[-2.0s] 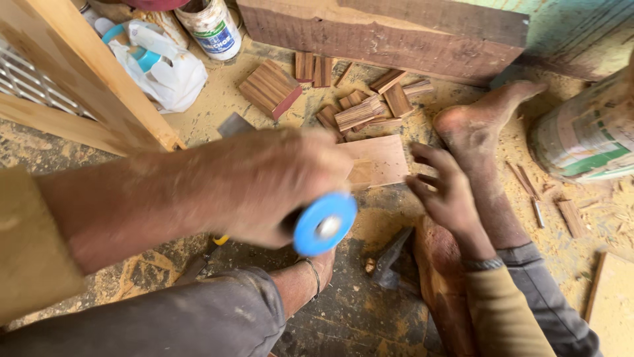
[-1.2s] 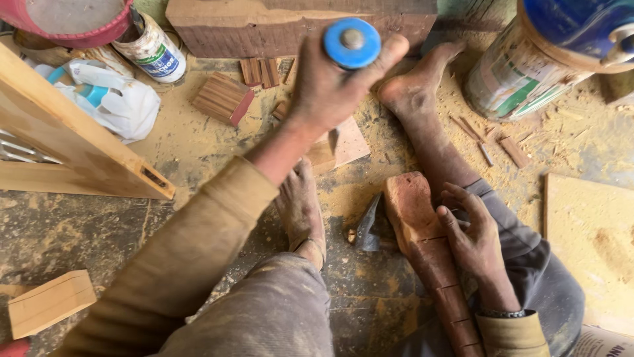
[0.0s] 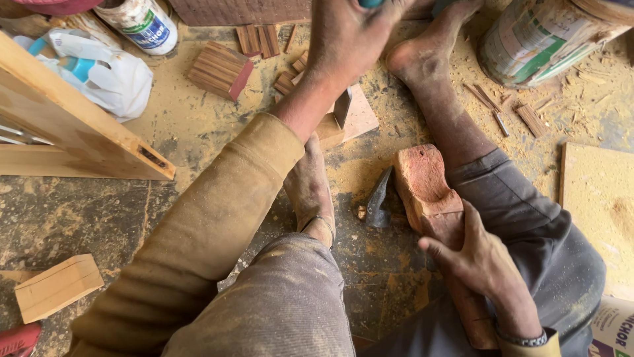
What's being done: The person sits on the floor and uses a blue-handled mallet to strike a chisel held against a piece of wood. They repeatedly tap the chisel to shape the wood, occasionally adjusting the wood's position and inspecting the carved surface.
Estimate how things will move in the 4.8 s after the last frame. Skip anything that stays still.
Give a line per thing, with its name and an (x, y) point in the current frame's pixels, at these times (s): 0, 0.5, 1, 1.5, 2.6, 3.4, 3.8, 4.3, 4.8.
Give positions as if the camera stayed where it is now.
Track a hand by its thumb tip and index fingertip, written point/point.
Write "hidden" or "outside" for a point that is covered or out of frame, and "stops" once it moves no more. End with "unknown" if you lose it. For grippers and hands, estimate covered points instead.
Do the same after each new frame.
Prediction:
blue-capped chisel: (365, 15) (367, 19) (380, 7) (406, 2) (341, 6) (365, 39) outside (379, 10) (317, 25)
wooden club mallet: (441, 226) (443, 228) outside hidden (587, 147) (583, 153) (611, 162) (595, 120) (580, 81)
left hand: outside (415, 18)/(392, 22) (421, 9)/(390, 34) (424, 9)/(411, 24) (386, 4)/outside (400, 39)/(379, 44) (404, 4)/outside (408, 18)/(392, 33) (359, 20)/(334, 24)
right hand: (426, 241)/(468, 198) (433, 257)/(459, 208) (479, 177)/(504, 125) (427, 90)/(447, 10) (564, 201)/(537, 187) (407, 27)/(417, 16) outside (385, 30)/outside (558, 149)/(570, 116)

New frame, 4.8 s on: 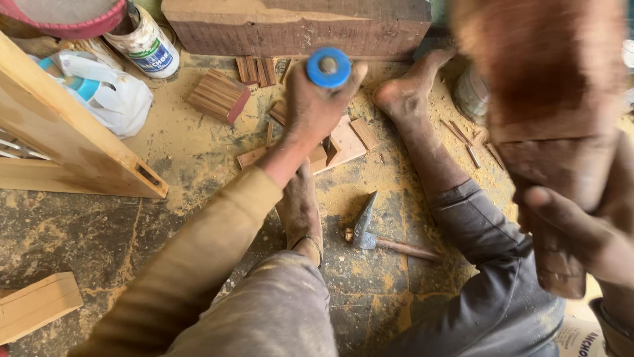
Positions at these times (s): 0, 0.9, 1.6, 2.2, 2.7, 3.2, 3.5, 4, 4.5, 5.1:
blue-capped chisel: (328, 73) (360, 67) (354, 63) (354, 59) (358, 62) (362, 68) (357, 63) (341, 64) (350, 59) (349, 116)
wooden club mallet: (550, 134) (561, 210) (554, 196) (550, 190) (562, 202) (586, 215) (602, 223) (629, 237) (538, 183) (432, 120)
left hand: (365, 73)/(343, 73) (395, 75)/(370, 87) (386, 67)/(369, 70) (386, 66)/(366, 61) (391, 67)/(376, 68) (395, 68)/(375, 82) (390, 67)/(372, 83) (372, 64)/(355, 83) (385, 64)/(365, 83) (370, 103)/(366, 100)
right hand: (536, 193)/(544, 165) (406, 47)/(413, 36) (404, 52)/(416, 37) (403, 55)/(417, 37) (401, 57)/(418, 37) (399, 58)/(417, 36) (398, 61)/(417, 38) (403, 61)/(425, 36) (396, 64)/(420, 37) (457, 178)/(461, 120)

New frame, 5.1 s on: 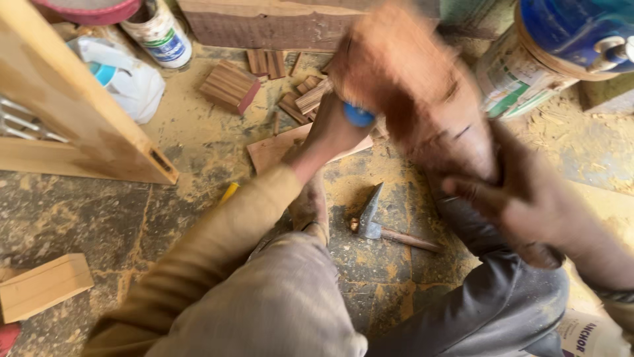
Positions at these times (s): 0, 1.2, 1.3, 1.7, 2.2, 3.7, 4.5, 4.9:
blue-capped chisel: (359, 113) (351, 56) (353, 57) (352, 57) (361, 64) (377, 64) (334, 49) (341, 51)
wooden club mallet: (441, 119) (544, 154) (543, 152) (533, 158) (534, 160) hidden (564, 141) (545, 150)
left hand: (379, 101)/(376, 98) (389, 63)/(363, 70) (390, 67)/(363, 72) (391, 66)/(367, 57) (396, 71)/(373, 65) (396, 75)/(382, 86) (373, 55)/(353, 75) (375, 60)/(355, 77)
right hand: (463, 177)/(470, 120) (534, 213)/(520, 209) (531, 215)/(516, 212) (525, 216)/(504, 211) (522, 216)/(510, 209) (386, 107)/(401, 67) (551, 196)/(531, 199) (521, 181)/(505, 174)

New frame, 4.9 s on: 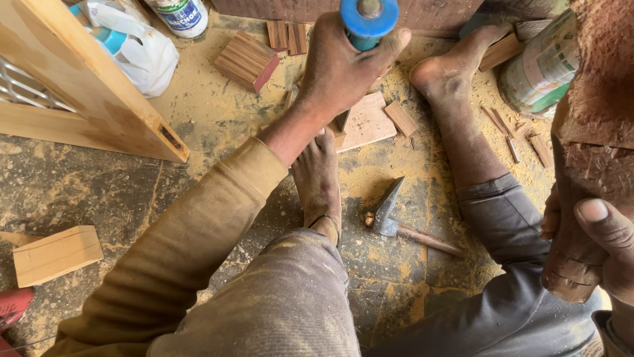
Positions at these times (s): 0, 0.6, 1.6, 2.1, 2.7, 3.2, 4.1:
blue-capped chisel: (367, 25) (385, 25) (372, 23) (386, 41) (377, 27) (395, 28) (356, 30)
wooden club mallet: (596, 149) hidden (606, 148) (591, 150) (611, 245) (580, 87) (604, 164)
left hand: (405, 36)/(381, 56) (413, 42)/(394, 57) (408, 38)/(380, 59) (418, 62)/(394, 69) (414, 40)/(390, 58) (407, 55)/(396, 60) (396, 44)/(367, 65)
right hand: (565, 183)/(542, 171) (424, 78)/(451, 43) (426, 40)/(462, 3) (423, 44)/(460, 5) (425, 48)/(460, 4) (456, 117)/(474, 59) (422, 39)/(455, 5)

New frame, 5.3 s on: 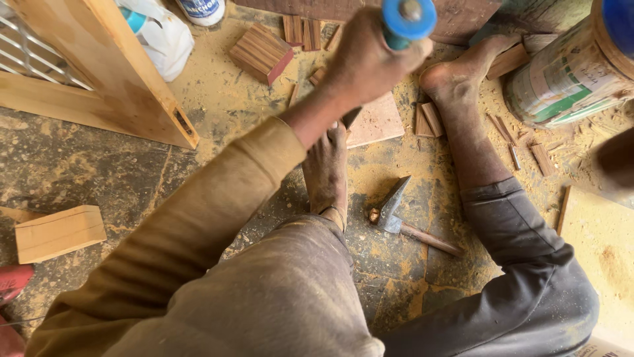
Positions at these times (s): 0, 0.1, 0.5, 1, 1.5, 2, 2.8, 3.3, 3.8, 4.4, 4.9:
blue-capped chisel: (405, 25) (387, 74) (363, 12) (368, 16) (381, 20) (380, 23) (388, 23) (362, 33) (364, 24) (371, 26) (375, 30)
wooden club mallet: (616, 159) (480, 87) (593, 127) (583, 133) (591, 157) (584, 162) (534, 122) (495, 91) (570, 118) (564, 138) (561, 148)
left hand: (417, 49)/(402, 61) (402, 73)/(393, 79) (405, 29)/(382, 47) (414, 30)/(380, 52) (420, 35)/(391, 47) (413, 39)/(393, 28) (413, 39)/(394, 38) (396, 38)/(385, 42) (407, 39)/(380, 51) (410, 37)/(389, 35) (410, 38)/(390, 33)
right hand: (448, 71)/(465, 67) (487, 128)/(489, 118) (592, 182)/(558, 201) (582, 196)/(538, 196) (555, 176)/(532, 178) (446, 37)/(466, 33) (442, 57)/(465, 28) (493, 163)/(511, 114) (570, 182)/(531, 192) (568, 194)/(533, 201) (567, 196)/(541, 210)

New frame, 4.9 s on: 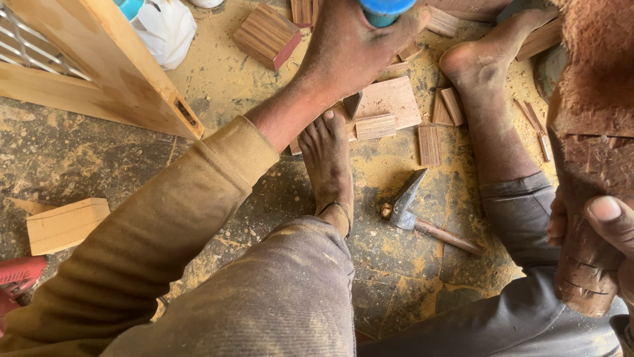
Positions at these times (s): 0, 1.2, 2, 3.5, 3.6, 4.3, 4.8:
blue-capped chisel: (382, 13) (389, 0) (360, 65) (381, 2) outside (387, 9) outside
wooden club mallet: (594, 149) hidden (515, 101) (604, 143) (605, 143) (589, 109) (573, 76)
left hand: (423, 22)/(400, 16) (428, 15)/(408, 7) (396, 56)/(385, 59) outside outside/(401, 1) (414, 23)/(399, 20) (412, 10)/(389, 30)
right hand: (597, 205)/(565, 217) (460, 27)/(490, 10) (539, 164)/(560, 113) (461, 27)/(495, 3) (462, 26)/(496, 0) (469, 67)/(492, 31) (561, 161)/(558, 126)

